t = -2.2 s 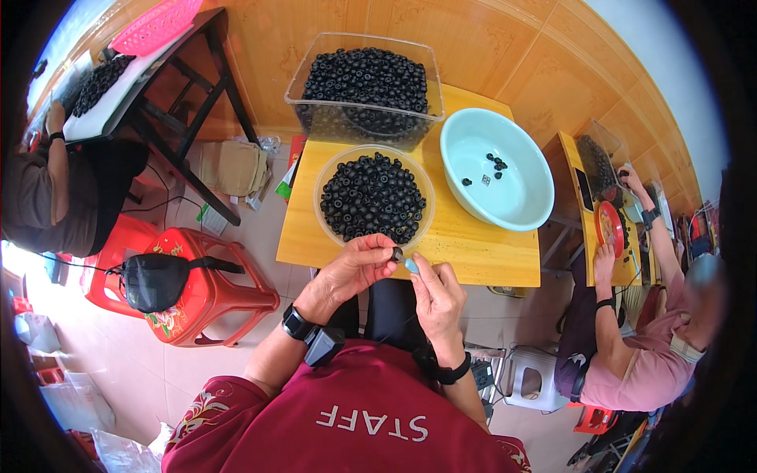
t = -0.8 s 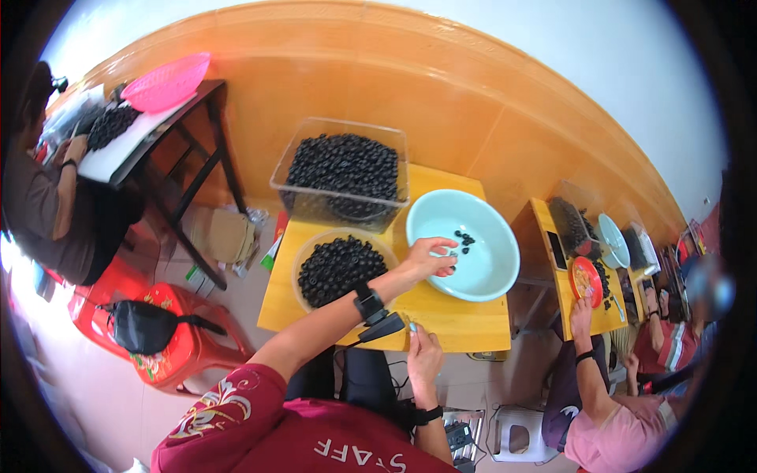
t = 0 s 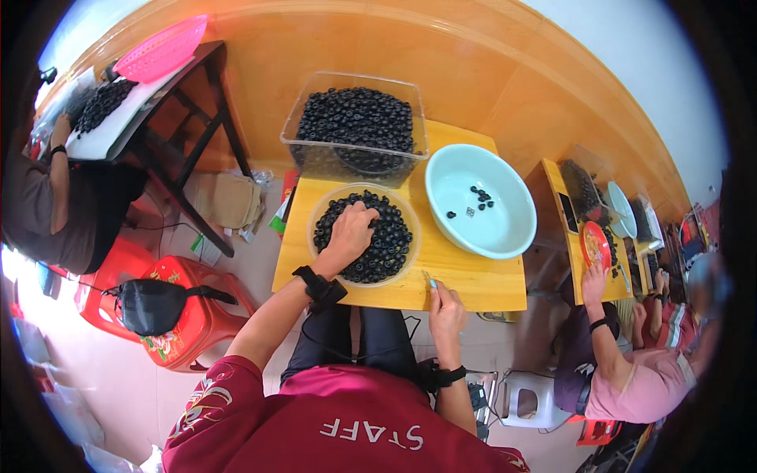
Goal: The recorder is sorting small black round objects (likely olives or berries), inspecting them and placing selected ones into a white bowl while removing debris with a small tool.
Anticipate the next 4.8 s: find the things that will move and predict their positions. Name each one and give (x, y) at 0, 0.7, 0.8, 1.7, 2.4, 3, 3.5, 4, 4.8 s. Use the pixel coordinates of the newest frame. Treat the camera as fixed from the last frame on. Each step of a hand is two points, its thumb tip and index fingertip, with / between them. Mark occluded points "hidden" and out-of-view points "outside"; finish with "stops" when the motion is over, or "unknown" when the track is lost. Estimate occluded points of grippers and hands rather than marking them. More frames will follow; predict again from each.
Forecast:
small knife with light blue handle: (432, 284) (431, 285) (436, 284) (393, 287) (402, 275) (433, 281) (429, 280) (431, 281) (433, 274)
small black round piece: hidden hidden (380, 239) (378, 274) (375, 281) (381, 269) (491, 225) stops
left hand: (368, 231)/(372, 219) (372, 231)/(368, 221) (373, 236)/(373, 229) (370, 270)/(378, 263) (371, 278)/(378, 272) (383, 274)/(383, 261) (472, 203)/(471, 192) (369, 251)/(372, 241) (383, 257)/(393, 244)
right hand: (435, 290)/(437, 283) (435, 291)/(436, 283) (438, 290)/(439, 282) (396, 297)/(398, 278) (409, 289)/(410, 272) (436, 288)/(438, 279) (433, 289)/(434, 279) (435, 288)/(436, 279) (434, 285)/(436, 271)

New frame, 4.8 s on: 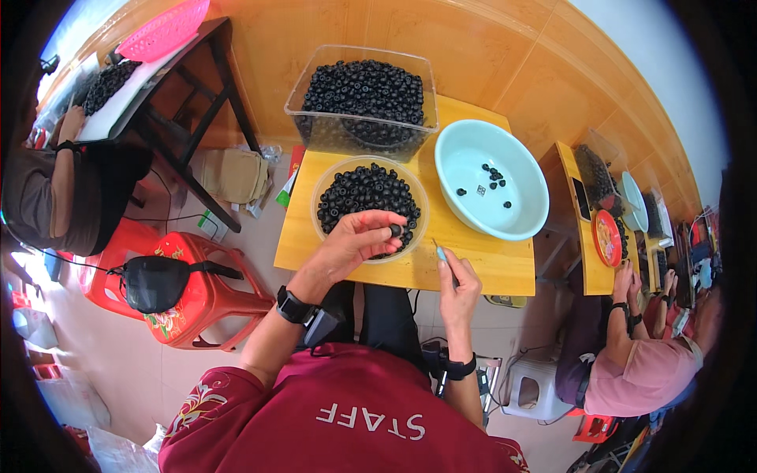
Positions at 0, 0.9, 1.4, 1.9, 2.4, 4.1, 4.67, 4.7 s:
small knife with light blue handle: (441, 253) (407, 259) (430, 243) (439, 259) (432, 261) (435, 258) (409, 257) (409, 257)
small black round piece: (395, 231) (393, 246) (397, 269) (390, 244) hidden hidden hidden hidden
left hand: (390, 232)/(400, 220) (385, 248)/(387, 237) (390, 257)/(391, 250) (383, 249)/(389, 234) (445, 209)/(442, 203) (386, 227)/(389, 221) (388, 243)/(391, 235) (388, 244)/(390, 236)
right hand: (442, 264)/(445, 250) (411, 271)/(413, 250) (433, 256)/(436, 240) (441, 267)/(444, 257) (435, 269)/(436, 260) (436, 268)/(439, 254) (413, 270)/(415, 250) (413, 270)/(415, 250)

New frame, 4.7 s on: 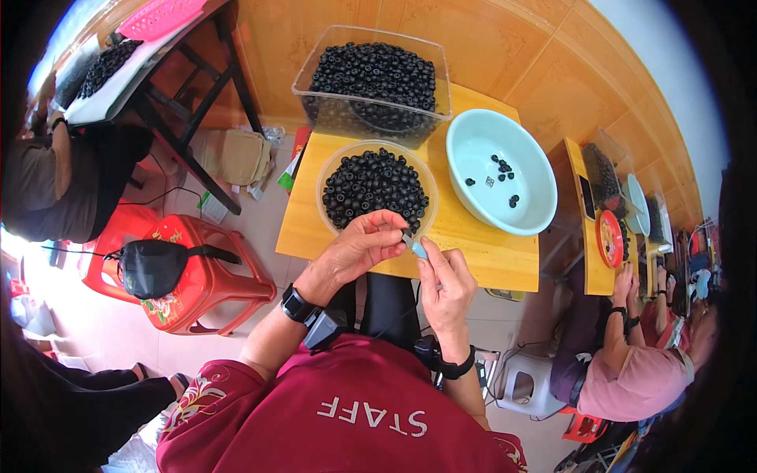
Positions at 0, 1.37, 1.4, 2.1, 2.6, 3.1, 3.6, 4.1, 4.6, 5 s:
small knife with light blue handle: (418, 248) (448, 251) (447, 251) (448, 252) (448, 252) (451, 253) (454, 254) (430, 253) (412, 257) (413, 257)
left hand: (396, 233)/(399, 225) (402, 238)/(410, 227) (403, 236)/(411, 226) (482, 177)/(487, 163) (401, 236)/(408, 226) (408, 220)/(408, 216) (396, 216)/(409, 215) (395, 233)/(404, 228) (392, 236)/(399, 230) (390, 238)/(395, 234)
right hand: (421, 261)/(425, 241) (451, 259)/(455, 248) stops

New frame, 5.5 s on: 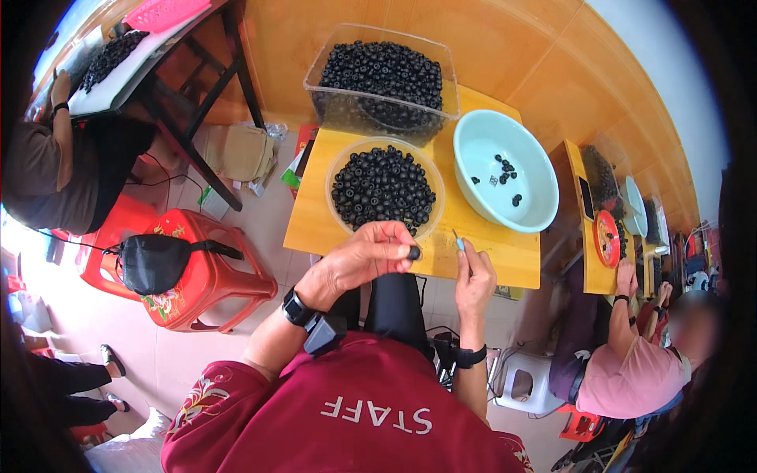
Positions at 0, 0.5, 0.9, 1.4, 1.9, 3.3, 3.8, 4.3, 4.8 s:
small knife with light blue handle: (460, 245) (451, 251) (448, 251) (449, 250) (451, 251) (429, 253) (431, 252) (425, 248) (458, 249)
small black round piece: (413, 252) (410, 236) (481, 188) (508, 210) stops
left hand: (406, 248)/(409, 244) (413, 235)/(419, 224) (483, 184)/(484, 171) (386, 220)/(389, 213) (398, 233)/(400, 228) (408, 230)/(414, 226) (409, 231)/(413, 228) (406, 231)/(408, 228) (423, 229)/(425, 224)
right hand: (460, 253)/(464, 241) (454, 259)/(457, 249) (451, 259)/(453, 250) (452, 259)/(454, 249) (452, 259)/(455, 249) (430, 264)/(435, 245) (432, 263)/(439, 244) (431, 256)/(435, 239) (460, 257)/(463, 247)

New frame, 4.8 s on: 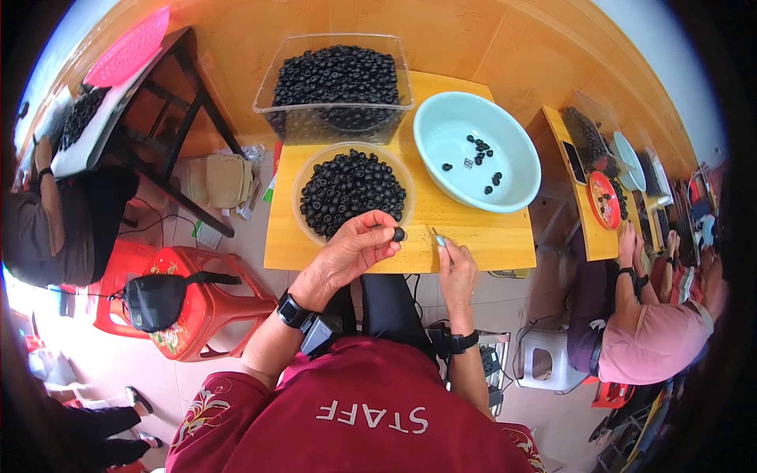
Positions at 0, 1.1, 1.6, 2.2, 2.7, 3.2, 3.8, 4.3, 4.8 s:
small knife with light blue handle: (440, 240) (437, 191) (416, 192) (452, 225) (351, 283) (353, 276) (328, 298) (340, 307) (434, 253)
left hand: (389, 228)/(391, 223) (424, 303)/(426, 278) (438, 301)/(433, 293) (398, 174)/(403, 184) (389, 148)/(391, 155) (385, 182)/(382, 186) (348, 154)/(351, 158) (329, 167)/(336, 170) (338, 231)/(336, 221)
right hand: (443, 248)/(445, 237) (439, 194)/(429, 186) (428, 198)/(427, 183) (428, 236)/(428, 215) (328, 295)/(342, 251) (328, 285)/(338, 257) (304, 305)/(314, 268) (324, 312)/(323, 263) (419, 255)/(417, 250)

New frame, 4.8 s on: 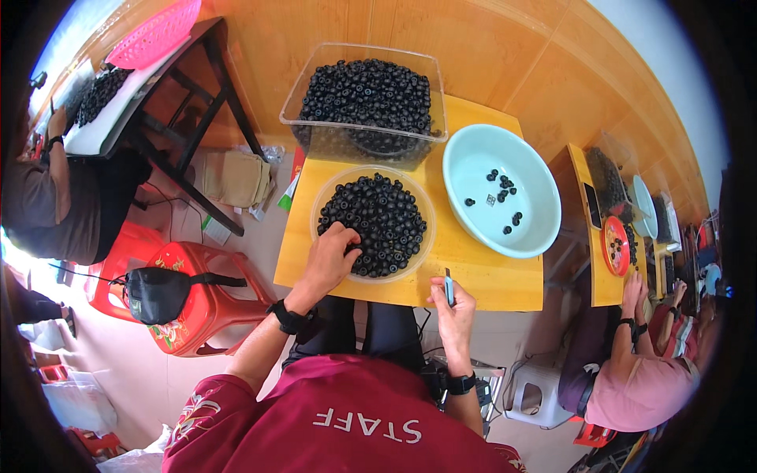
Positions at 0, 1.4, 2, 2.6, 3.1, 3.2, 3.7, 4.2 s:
small knife with light blue handle: (448, 287) (406, 284) (406, 286) (404, 282) (447, 266) stops
left hand: (357, 252)/(356, 241) (383, 266)/(390, 257) (382, 269)/(390, 260) (380, 268)/(384, 262) (384, 276)/(393, 266) (388, 276)/(398, 263) (472, 215)/(469, 211) (428, 220)/(430, 215)
right hand: (434, 287)/(433, 282) (412, 294)/(409, 276) (412, 296)/(412, 277) (409, 290)/(409, 271) (450, 274)/(452, 263) stops

